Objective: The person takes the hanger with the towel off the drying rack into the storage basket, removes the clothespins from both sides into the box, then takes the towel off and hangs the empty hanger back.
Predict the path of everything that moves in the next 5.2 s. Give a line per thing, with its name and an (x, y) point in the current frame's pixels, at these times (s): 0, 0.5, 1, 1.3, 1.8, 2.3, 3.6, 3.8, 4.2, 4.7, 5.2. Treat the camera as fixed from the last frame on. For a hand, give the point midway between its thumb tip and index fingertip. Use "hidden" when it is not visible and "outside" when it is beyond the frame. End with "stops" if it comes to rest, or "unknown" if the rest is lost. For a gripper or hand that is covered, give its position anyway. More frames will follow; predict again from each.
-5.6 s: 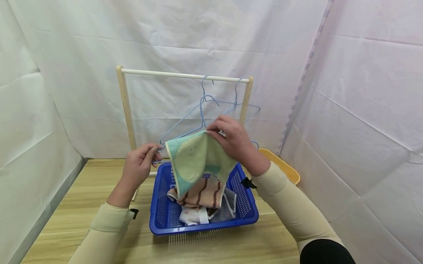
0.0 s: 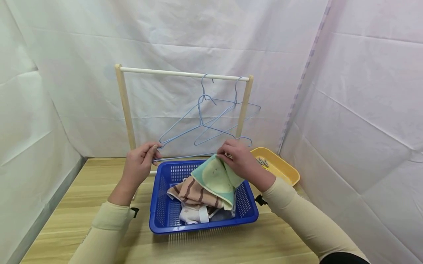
green patterned towel: (217, 178) (217, 187) (219, 190) (219, 191) (219, 190) (219, 185) stops
blue wire hanger: (202, 136) (202, 136) (202, 136) (202, 136) (201, 136) (201, 135) (192, 131) (188, 130) (179, 122) (151, 107) (133, 103)
right hand: (217, 156) (213, 176) (215, 185) (214, 187) (214, 186) (220, 171) (238, 169) stops

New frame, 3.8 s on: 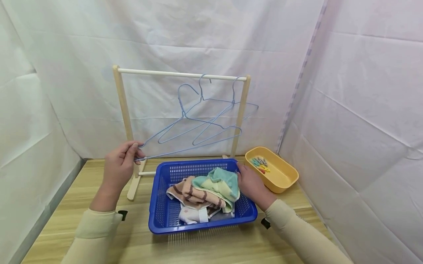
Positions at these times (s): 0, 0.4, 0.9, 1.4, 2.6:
blue wire hanger: (186, 130) (177, 122) (149, 107) (131, 104) (156, 113)
left hand: (139, 146) (126, 142) (94, 134) (77, 131) (114, 133)

